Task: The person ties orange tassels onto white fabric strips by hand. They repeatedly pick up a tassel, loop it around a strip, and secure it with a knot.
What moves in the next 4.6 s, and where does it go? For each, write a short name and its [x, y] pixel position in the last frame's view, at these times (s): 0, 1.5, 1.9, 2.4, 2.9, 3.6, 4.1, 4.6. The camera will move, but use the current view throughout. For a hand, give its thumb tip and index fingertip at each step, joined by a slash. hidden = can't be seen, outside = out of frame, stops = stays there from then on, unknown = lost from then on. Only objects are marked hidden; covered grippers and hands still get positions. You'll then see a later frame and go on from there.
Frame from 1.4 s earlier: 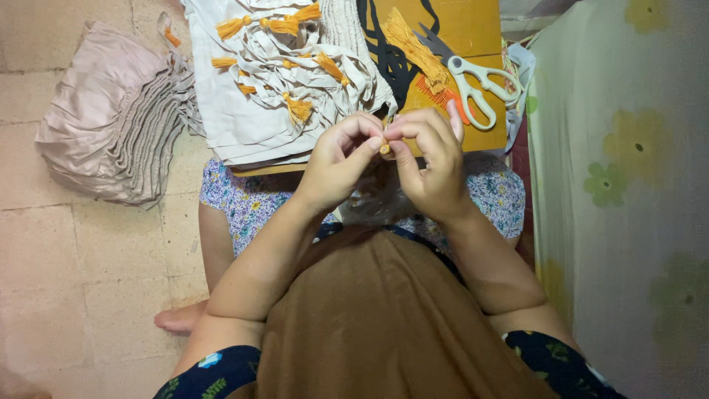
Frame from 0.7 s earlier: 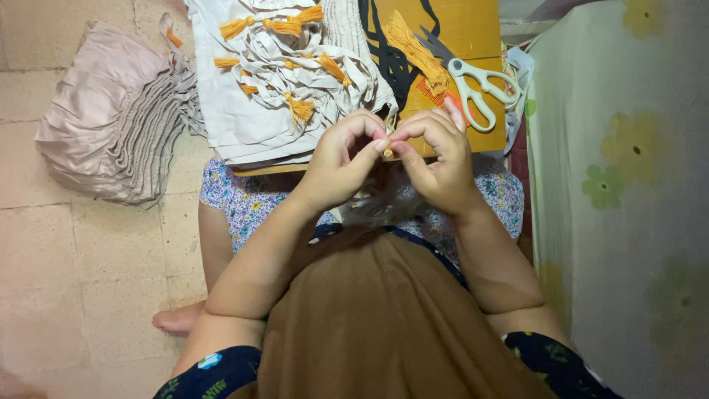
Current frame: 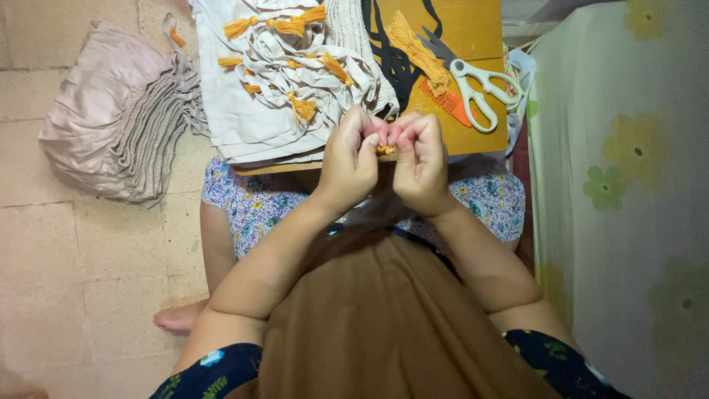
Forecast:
orange tassel: [384, 150] [408, 112] [398, 120] [396, 118] [388, 122] [387, 128] [387, 129] hidden
white fabric strip: [389, 114] [380, 123] [378, 125] [373, 126] [361, 132] [367, 131] [376, 134] [361, 133]
left hand: [373, 130]/[372, 142] [379, 128]/[375, 120] [385, 127]/[392, 119] [382, 129]/[385, 125] [379, 130]/[381, 127] [377, 132]/[379, 125] [375, 139]/[378, 130] [374, 130]/[374, 129]
right hand: [406, 131]/[404, 145] [422, 93]/[405, 112] [408, 115]/[405, 120] [398, 110]/[397, 101] [379, 139]/[382, 128] [384, 133]/[385, 122] [394, 132]/[389, 134] [382, 137]/[382, 123]

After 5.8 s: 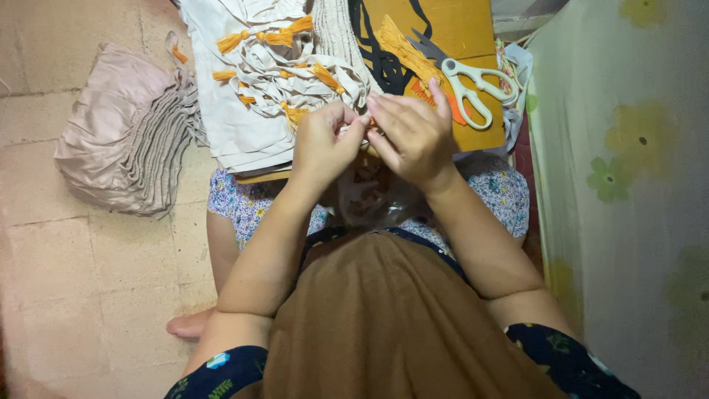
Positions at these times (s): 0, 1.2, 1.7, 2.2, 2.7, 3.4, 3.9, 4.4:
orange tassel: hidden [364, 132] [349, 137] [348, 136] [345, 134] [346, 129] [335, 147] [334, 125]
white fabric strip: [360, 124] [374, 117] [379, 128] [380, 127] [380, 123] [344, 102] [340, 101] [335, 96]
orange plastic comb: [439, 100] [439, 100] [431, 96] [427, 98] [417, 102] [351, 137] [345, 135] [340, 137]
left hand: [364, 120]/[361, 128] [349, 115]/[362, 118] [332, 109]/[342, 114] [337, 109]/[349, 114] [341, 108]/[356, 107] [342, 108]/[355, 122] [336, 108]/[357, 124] [325, 103]/[345, 120]
right hand: [364, 130]/[365, 104] [366, 138]/[361, 140] [441, 117]/[445, 104] [446, 106]/[436, 87] [429, 116]/[423, 98] [373, 136]/[366, 130] [364, 144]/[362, 129] [364, 137]/[358, 133]

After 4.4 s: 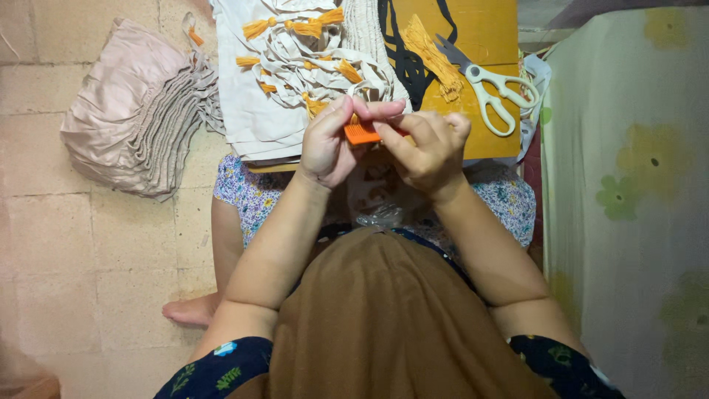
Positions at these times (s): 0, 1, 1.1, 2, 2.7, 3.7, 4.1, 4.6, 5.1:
orange tassel: [354, 120] [376, 134] [378, 135] hidden [368, 124] [379, 124] [391, 118] [409, 139] [410, 137]
white fabric strip: [359, 91] [396, 127] [391, 128] [390, 133] [402, 121] [399, 124] [403, 126] [406, 130] [400, 124]
orange plastic comb: [367, 132] [484, 115] [484, 114] [466, 100] [449, 103] [436, 93] [461, 103] stops
left hand: [348, 97]/[367, 116] [383, 120]/[399, 139] [372, 109]/[376, 132] [385, 135]/[388, 153] [374, 123]/[374, 124] [374, 122]/[376, 137] [385, 117]/[387, 128] [401, 139]/[395, 152] [402, 145]/[398, 142]
right hand: [386, 134]/[379, 129] [386, 122]/[384, 111] [391, 115]/[384, 110] [394, 132]/[393, 131] [416, 109]/[417, 82] [424, 111]/[429, 111] [421, 112]/[424, 105] [406, 110]/[408, 99] [385, 142]/[391, 124]

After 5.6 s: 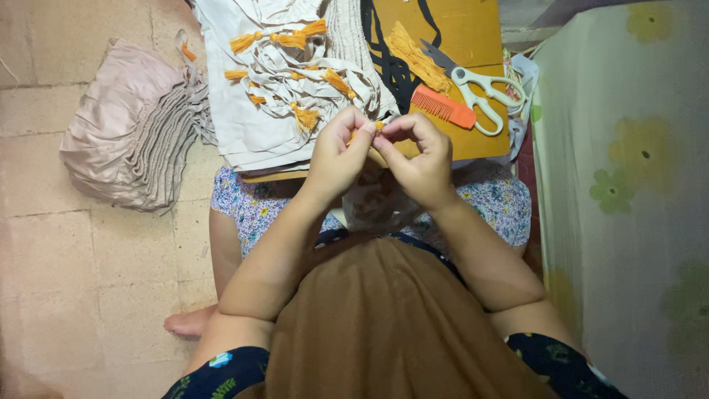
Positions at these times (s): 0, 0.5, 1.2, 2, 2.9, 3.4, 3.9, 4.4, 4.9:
orange tassel: [372, 129] [367, 129] [396, 144] [369, 126] [398, 146] [366, 124] [370, 127] [373, 120] [374, 112]
white fabric strip: [382, 122] [381, 137] [397, 154] [382, 132] [393, 138] [384, 135] stops
left hand: [367, 122]/[371, 133] [364, 126]/[367, 134] [392, 151]/[389, 144] [367, 121]/[375, 127] [386, 148]/[382, 150] [368, 119]/[372, 125] [368, 120]/[373, 127] [366, 124]/[354, 103] [365, 107]/[364, 119]
right hand: [374, 138]/[387, 130] [375, 143]/[379, 132] [379, 157]/[377, 155] [377, 140]/[394, 128] [395, 130]/[396, 130] [389, 132]/[398, 129] [384, 130]/[383, 131] [394, 113]/[392, 116] [391, 113]/[390, 116]

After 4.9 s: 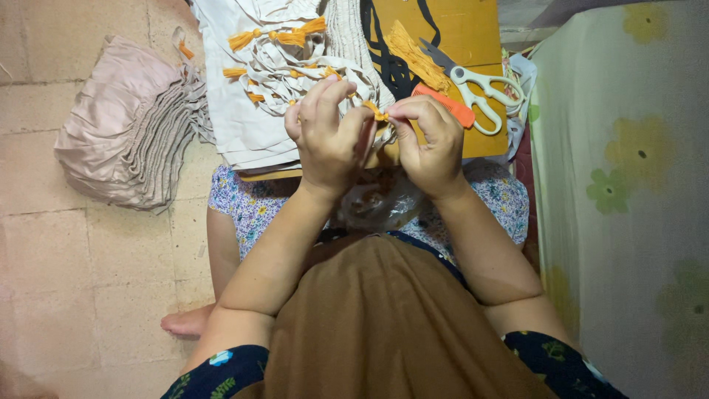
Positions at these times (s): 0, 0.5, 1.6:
left hand: [366, 107]/[364, 119] [370, 127]/[367, 127] [377, 131]/[373, 131]
right hand: [391, 113]/[390, 116] [385, 118]/[387, 119] [382, 125]/[379, 127]

